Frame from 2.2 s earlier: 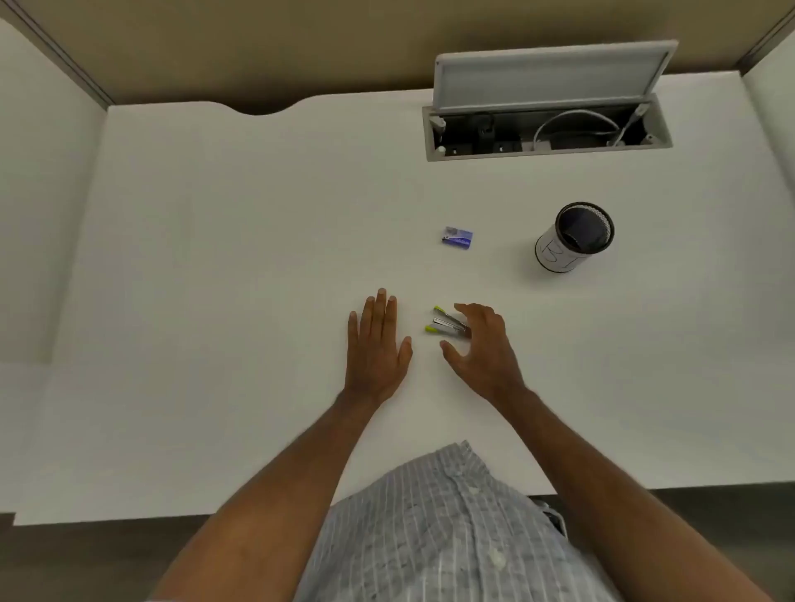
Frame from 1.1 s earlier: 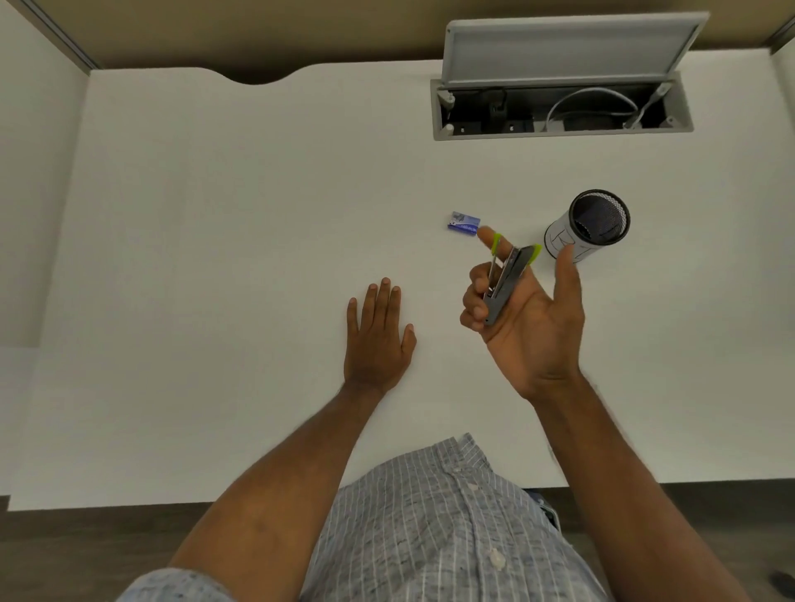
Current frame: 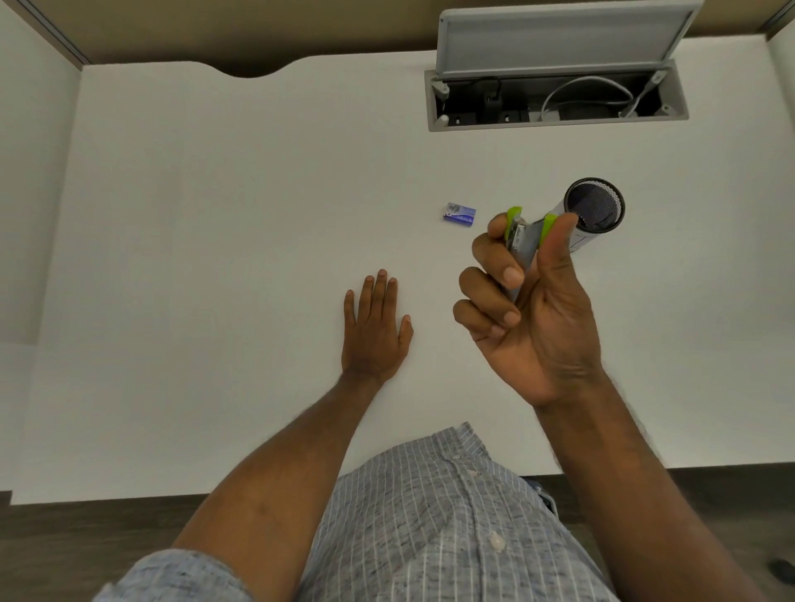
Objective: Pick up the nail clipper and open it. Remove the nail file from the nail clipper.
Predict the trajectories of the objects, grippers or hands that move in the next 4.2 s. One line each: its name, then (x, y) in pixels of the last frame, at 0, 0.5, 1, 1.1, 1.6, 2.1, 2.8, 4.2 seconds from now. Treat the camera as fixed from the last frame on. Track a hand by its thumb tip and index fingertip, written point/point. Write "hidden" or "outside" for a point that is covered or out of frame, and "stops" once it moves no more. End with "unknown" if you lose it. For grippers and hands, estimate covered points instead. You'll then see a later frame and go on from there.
small grey stapler with green tips: (525, 246) (514, 250) (465, 292) (464, 296) (455, 313) (445, 309) (440, 332) (436, 343)
left hand: (403, 317)/(388, 283) (403, 317)/(388, 283) (427, 276)/(441, 279) (435, 272)/(462, 280) (446, 285)/(480, 282) (434, 278)/(473, 279) (424, 270)/(450, 290) (424, 279)/(447, 298)
right hand: (549, 219)/(480, 229) (538, 222)/(467, 229) (477, 268)/(458, 254) (476, 274)/(462, 262) (459, 291)/(452, 277) (454, 294)/(443, 289) (435, 356)/(440, 373) (443, 332)/(447, 326)

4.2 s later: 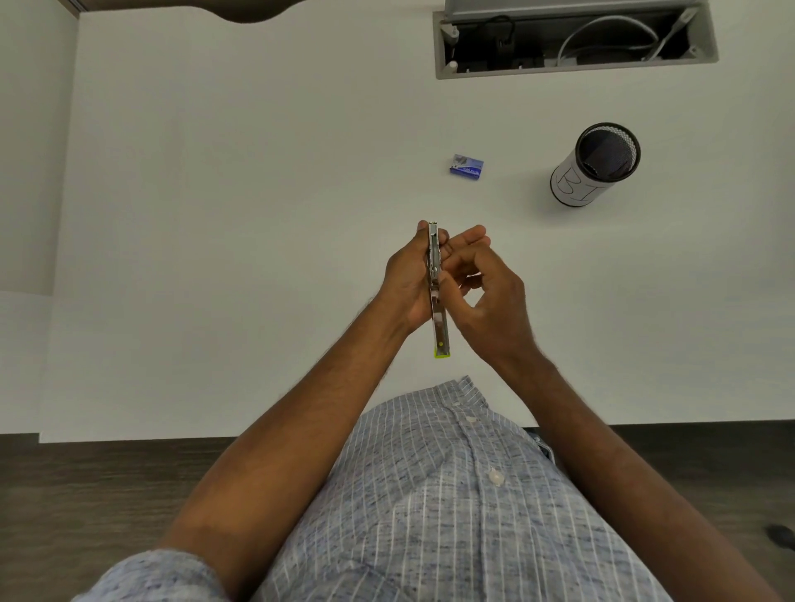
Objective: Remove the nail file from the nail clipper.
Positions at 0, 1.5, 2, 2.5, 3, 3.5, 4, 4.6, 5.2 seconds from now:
small grey stapler with green tips: (437, 289) (429, 311) (432, 310) (433, 308) (435, 303) (434, 298) (435, 289) (431, 307) (428, 307)
left hand: (427, 226)/(449, 244) (431, 262)/(440, 269) (436, 258)/(442, 271) (436, 256)/(445, 264) (430, 257)/(450, 266) (444, 268)/(452, 269) (441, 266)/(446, 269) (436, 275)/(439, 286) (434, 272)/(437, 282)
right hand: (443, 277)/(448, 271) (447, 286)/(441, 276) (447, 285)/(442, 281) (445, 290)/(439, 280) (445, 283)/(444, 267) (449, 293)/(449, 262) (449, 290)/(445, 271) (442, 296)/(435, 282) (436, 301)/(437, 281)

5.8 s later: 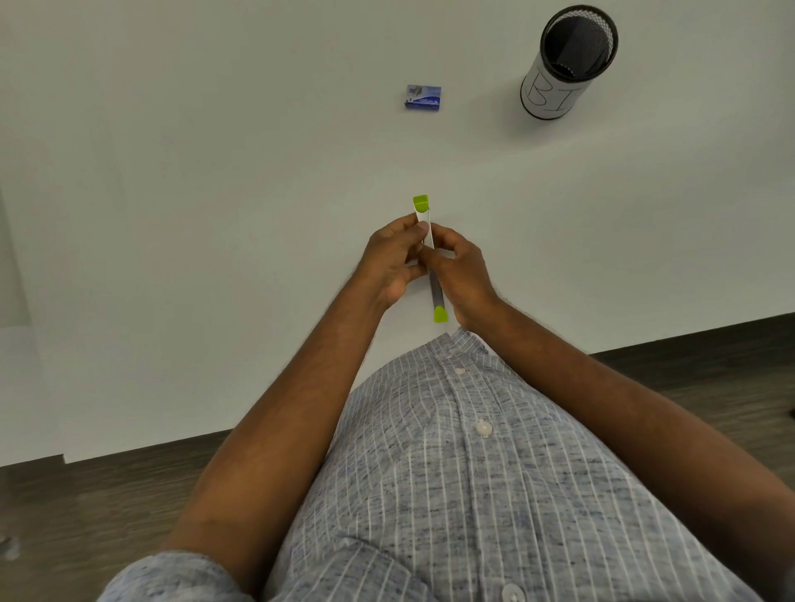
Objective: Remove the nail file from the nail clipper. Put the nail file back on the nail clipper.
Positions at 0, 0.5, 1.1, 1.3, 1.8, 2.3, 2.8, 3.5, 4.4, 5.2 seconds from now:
small grey stapler with green tips: (431, 258) (426, 236) (426, 219) (426, 219) (427, 222) (421, 223) (420, 218) (422, 219) (433, 228) (449, 264)
left hand: (424, 232)/(430, 222) (422, 228)/(429, 227) (409, 231)/(419, 224) (408, 234)/(416, 224) (413, 234)/(421, 225) (404, 232)/(412, 218) (398, 231)/(407, 214) (401, 234)/(414, 214) (371, 236)/(372, 209) (414, 222)/(418, 213)
right hand: (420, 244)/(416, 226) (425, 239)/(429, 218) (431, 227)/(430, 224) (434, 229)/(436, 225) (434, 233)/(436, 231) (430, 239)/(436, 234) (421, 234)/(428, 228) (430, 229)/(433, 225) (440, 234)/(452, 239) (446, 241)/(433, 251)

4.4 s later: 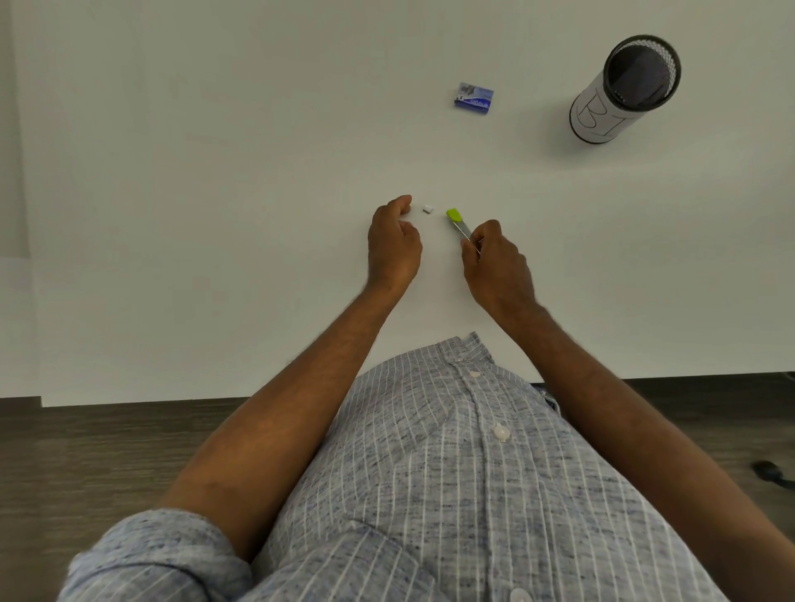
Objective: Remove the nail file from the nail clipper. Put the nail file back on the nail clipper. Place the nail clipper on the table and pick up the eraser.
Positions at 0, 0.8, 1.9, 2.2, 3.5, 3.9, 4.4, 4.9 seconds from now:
small grey stapler with green tips: (463, 231) (474, 269) (503, 253) (493, 256) (408, 245) stops
left hand: (399, 227)/(404, 201) (448, 221)/(453, 213) (403, 231)/(395, 207) (419, 248)/(395, 211) (405, 211)/(400, 207) (401, 215)/(397, 203) (375, 208)/(359, 178) (374, 209)/(358, 180)
right hand: (470, 238)/(479, 245) (474, 245)/(461, 253) (504, 238)/(506, 240) (490, 247)/(496, 245) (413, 274)/(416, 243) (414, 269)/(415, 241) (461, 230)/(467, 210) (459, 221)/(459, 215)

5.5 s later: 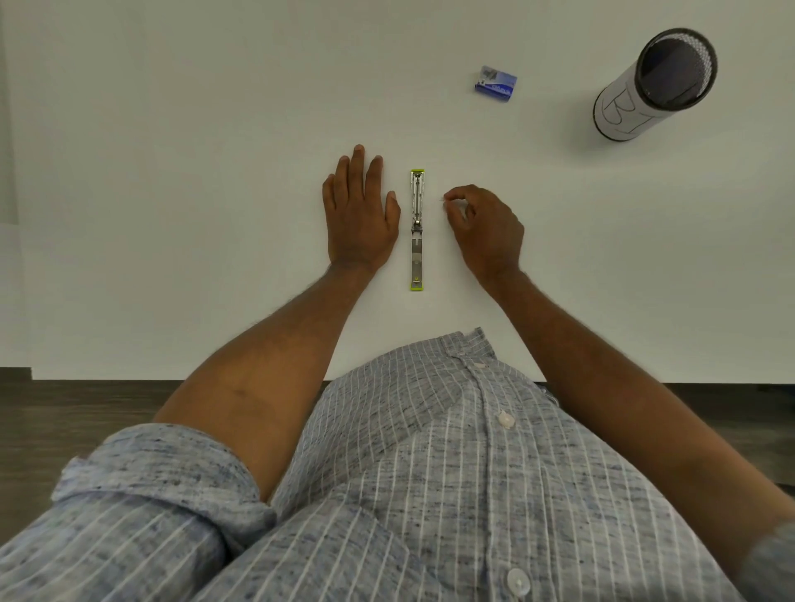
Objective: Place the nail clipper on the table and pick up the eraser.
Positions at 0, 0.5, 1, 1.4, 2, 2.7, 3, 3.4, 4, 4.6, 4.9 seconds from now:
small blue staple box: (496, 83) (496, 83) (496, 83) (496, 83) (496, 83) (496, 83) (496, 83) (496, 83) (495, 84) (496, 76) (500, 112)
left hand: (385, 195)/(369, 163) (385, 195)/(369, 163) (385, 195)/(370, 163) (385, 177)/(379, 154) (633, 128)/(606, 61) (669, 114)/(657, 40) (643, 114)/(635, 36) (459, 104)/(445, 63) (417, 118)/(403, 78) (442, 74)/(444, 65) (485, 104)/(501, 93)
right hand: (455, 202)/(453, 199) (446, 196)/(450, 195) (449, 200)/(451, 201) (499, 175)/(498, 175) (709, 65)/(691, 55) (701, 61)/(676, 51) (716, 32)/(695, 28) (529, 124)/(531, 101) (507, 105)/(511, 71) (501, 102)/(509, 75) (496, 132)/(519, 105)

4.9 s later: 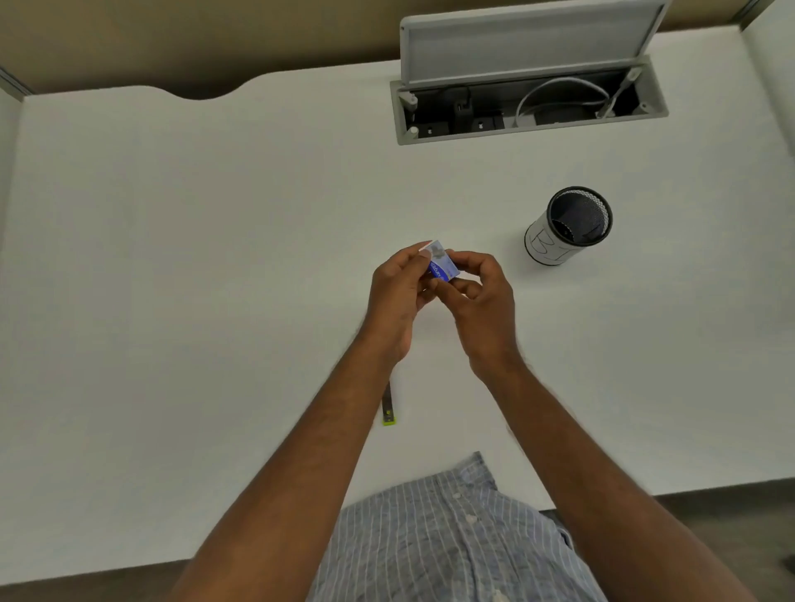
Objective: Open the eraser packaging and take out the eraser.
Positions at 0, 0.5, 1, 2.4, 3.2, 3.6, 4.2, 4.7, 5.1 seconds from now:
small blue staple box: (439, 262) (440, 300) (449, 301) (438, 329) (436, 320) (435, 326) (434, 333) (431, 321) (437, 314)
left hand: (424, 258)/(436, 249) (427, 285)/(437, 282) (433, 287)/(444, 285) (426, 292)/(439, 307) (411, 287)/(425, 300) (411, 288)/(425, 303) (413, 290)/(429, 302) (406, 287)/(422, 297) (424, 289)/(431, 289)
right hand: (436, 281)/(452, 259) (451, 327)/(455, 298) (456, 320)/(460, 301) (444, 320)/(443, 303) (426, 346)/(437, 294) (418, 349)/(432, 304) (437, 325)/(436, 310) (472, 317)/(461, 306) (443, 324)/(448, 333)

